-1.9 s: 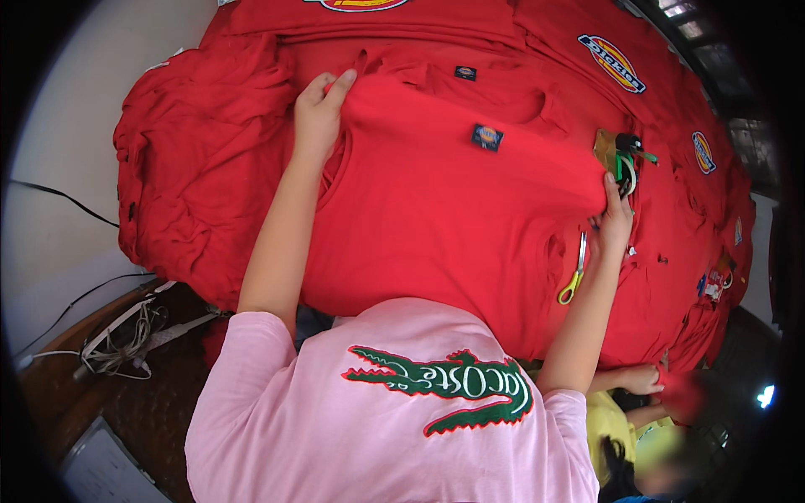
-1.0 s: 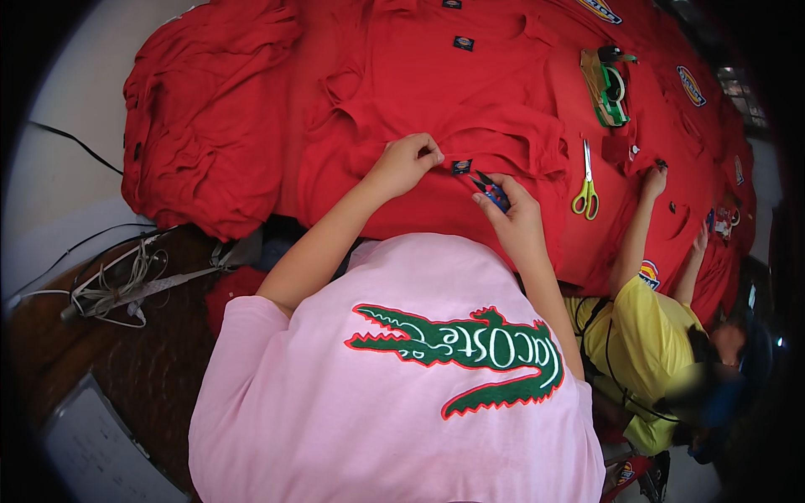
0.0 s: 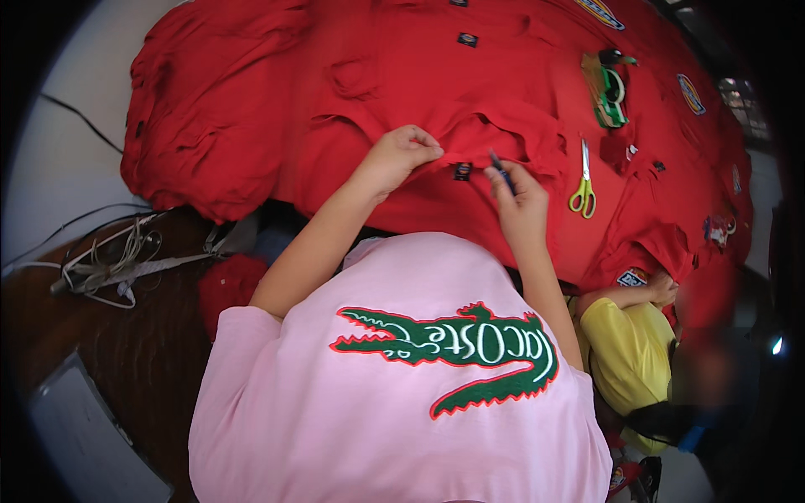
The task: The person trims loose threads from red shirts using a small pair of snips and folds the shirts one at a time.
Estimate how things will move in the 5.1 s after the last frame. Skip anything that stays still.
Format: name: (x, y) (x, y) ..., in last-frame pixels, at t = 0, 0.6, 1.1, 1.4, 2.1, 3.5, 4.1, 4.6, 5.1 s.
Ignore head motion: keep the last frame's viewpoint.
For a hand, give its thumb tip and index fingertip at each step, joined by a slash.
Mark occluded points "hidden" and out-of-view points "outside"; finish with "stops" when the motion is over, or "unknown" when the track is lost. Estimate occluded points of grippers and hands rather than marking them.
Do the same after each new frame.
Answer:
red Dickies tank top: (440, 201) (451, 195) (481, 197) (492, 194) (443, 158) (462, 176) (442, 175) (450, 190) (445, 121)
small blue thread snips: (502, 172) (550, 208) (573, 227) stops
left hand: (436, 150)/(433, 146) (399, 129)/(400, 127) (490, 162)/(496, 144) (516, 161)/(519, 159) (344, 31)/(364, 27) (429, 144)/(418, 139) (334, 165)/(328, 129) (330, 154)/(327, 151) outside
right hand: (493, 172)/(496, 169) (575, 201)/(586, 198) (529, 173)/(532, 165) (561, 166)/(550, 172) (515, 188)/(514, 186) (576, 199)/(588, 194) (536, 201)/(538, 185) (575, 205)/(573, 196) (632, 80)/(634, 75)

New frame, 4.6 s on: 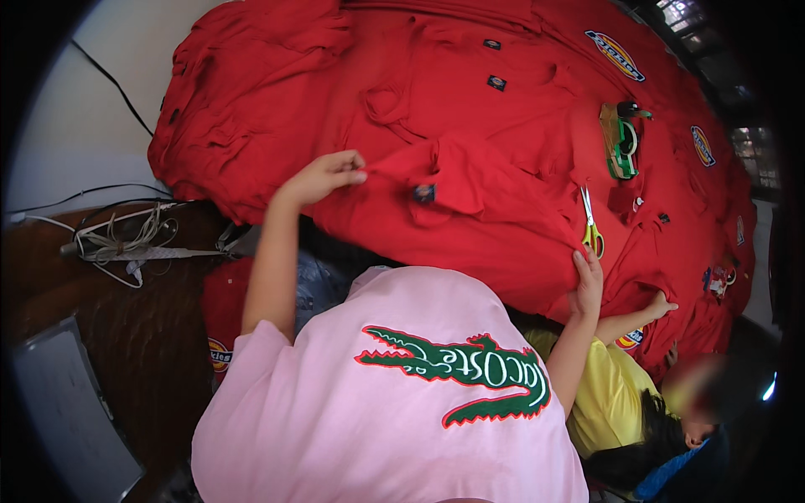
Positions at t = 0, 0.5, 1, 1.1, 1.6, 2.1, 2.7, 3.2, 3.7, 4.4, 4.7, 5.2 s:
red Dickies tank top: (465, 226) (469, 161) (456, 141) (453, 141) (470, 122) (458, 132) (466, 129) (458, 142) (475, 128) (498, 130) (441, 148) (475, 154)
left hand: (358, 176)/(356, 172) (354, 1)/outside (363, 200)/(353, 166) (347, 196)/(329, 165) (366, 166)/(375, 145) (328, 140)/(324, 134) (424, 171)/(424, 164) (406, 243)/(403, 237) (443, 171)/(463, 149) (449, 133)/(453, 88) (464, 193)/(471, 167) (333, 103)/(367, 98)
right hand: (579, 253)/(578, 244) (648, 138)/(650, 133) (523, 263)/(530, 246) (527, 264)/(531, 249) (626, 244)/(622, 233) (590, 226)/(593, 223) (526, 218)/(530, 217) (488, 263)/(493, 255) (537, 191)/(534, 179) (536, 143)/(519, 136) (696, 75)/(712, 141) (701, 173)/(697, 168)

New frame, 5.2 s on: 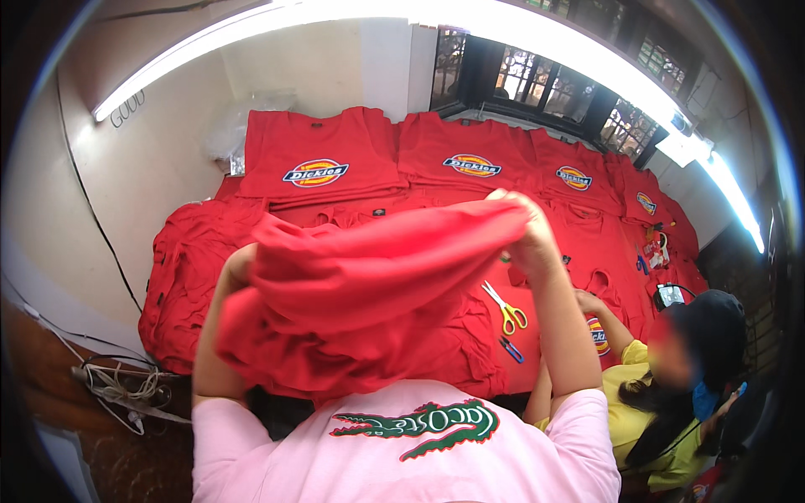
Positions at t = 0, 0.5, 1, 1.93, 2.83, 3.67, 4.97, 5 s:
red Dickies tank top: (371, 289) (366, 195) (369, 291) (324, 236) (381, 285) (391, 314) stops
left hand: (287, 285)/(306, 279) (208, 191)/(203, 171) (254, 315)/(250, 301) (127, 195)/(132, 159) (293, 373)/(284, 355) (298, 379)/(288, 360) (315, 389)/(316, 369) (315, 388)/(317, 368)
right hand: (501, 213)/(498, 212) (605, 170)/(599, 158) (519, 261)/(512, 260) (650, 172)/(636, 158) (484, 379)/(481, 369) (493, 395)/(494, 387) (516, 360)/(519, 349) (510, 358)/(511, 347)

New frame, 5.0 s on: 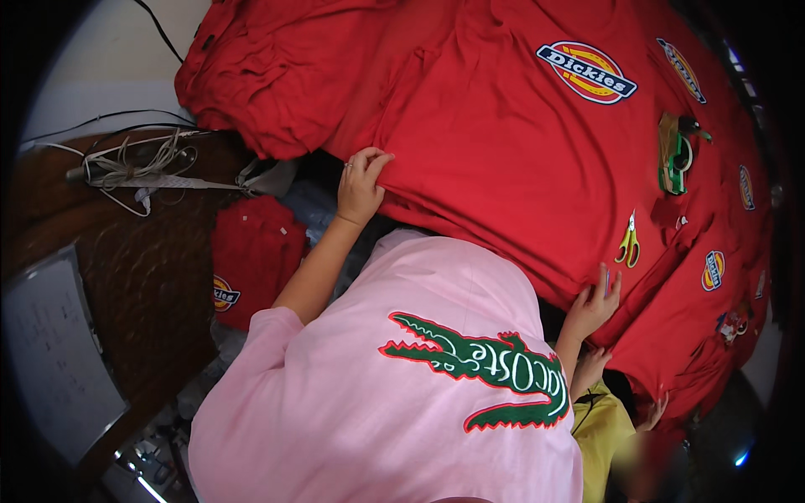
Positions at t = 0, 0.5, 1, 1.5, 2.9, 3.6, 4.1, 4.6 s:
red Dickies tank top: (516, 145) (508, 150) (489, 141) (501, 133) (495, 127) (484, 120) stops
small blue thread snips: (602, 283) (602, 283) (602, 283) (602, 278) (501, 94) (513, 83) (506, 81) (514, 79)
left hand: (376, 178)/(390, 156) (376, 197)/(383, 181) (449, 122)/(455, 82) (457, 52)/(459, 43) (480, 67)/(482, 67) (487, 72)/(491, 67) stops
right hand: (597, 284)/(606, 274) (591, 297)/(592, 288) (531, 166)/(542, 138) (600, 285)/(607, 283) (484, 98)/(504, 85) (501, 82)/(514, 82) (496, 81)/(509, 79) (508, 85)/(516, 85)

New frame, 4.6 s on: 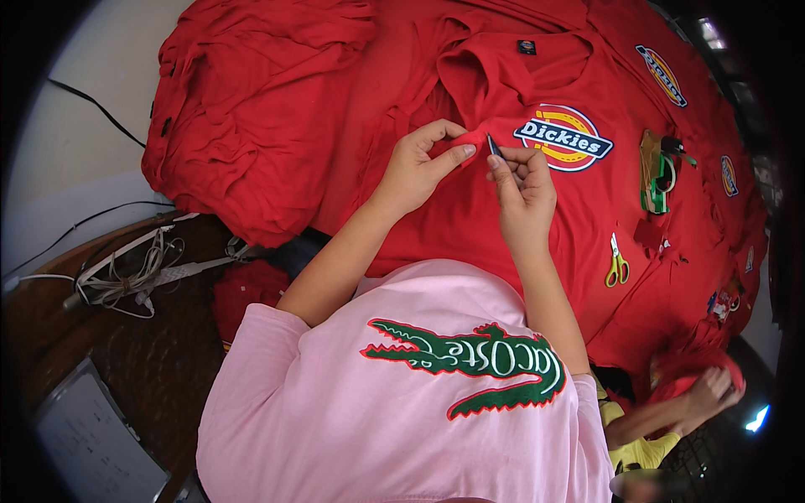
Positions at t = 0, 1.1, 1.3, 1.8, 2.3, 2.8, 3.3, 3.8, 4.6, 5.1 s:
red Dickies tank top: (472, 207) (488, 200) (490, 205) (486, 210) (468, 210) (494, 214) (529, 234) (535, 227) (496, 226) (482, 218)
small blue thread snips: (498, 155) (672, 247) (692, 263) (597, 271) (534, 275) (594, 313) (574, 346) (554, 356) (577, 336) (529, 342)
left hand: (469, 151)/(472, 144) (450, 142)/(453, 135) (448, 133)/(448, 128) (462, 207)/(475, 177) (396, 178)/(398, 144) (356, 188)/(347, 176) (568, 155)/(571, 133) (577, 90)/(551, 59) (526, 162)/(533, 158) (477, 255)/(529, 227)
right hand: (492, 161)/(499, 158) (694, 206)/(666, 229) (707, 249)/(684, 247) (567, 245)/(570, 227) (540, 269)/(544, 239) (588, 294)/(588, 290) (562, 327)/(566, 333) (547, 337)/(544, 348) (547, 330)/(550, 331) (510, 339)/(512, 342)

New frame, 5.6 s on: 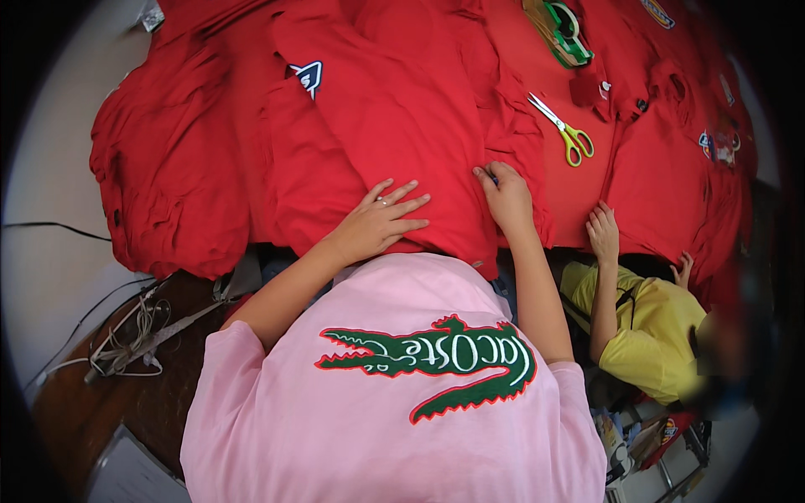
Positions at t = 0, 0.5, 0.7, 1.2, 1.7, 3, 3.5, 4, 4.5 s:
red Dickies tank top: (396, 151) (384, 150) (390, 151) (393, 140) (389, 133) (372, 139) (394, 114) (402, 149) (405, 172)
small blue thread snips: (489, 177) (511, 130) (496, 114) (459, 78) (462, 81) (414, 74) (490, 99) (557, 136) (552, 153)
left hand: (398, 230)/(423, 221) (407, 202)/(409, 173) (418, 159)/(399, 119) (409, 147)/(380, 111) (415, 72)/(407, 63) (389, 69)/(385, 58) outside (378, 108)/(372, 85) (355, 176)/(347, 162)
right hand: (483, 169)/(492, 173) (498, 127)/(492, 110) (424, 138)/(403, 110) (459, 74)/(450, 53) (453, 80)/(455, 85) (417, 78)/(418, 66) (480, 106)/(482, 92) (541, 130)/(546, 119) (555, 143)/(562, 135)

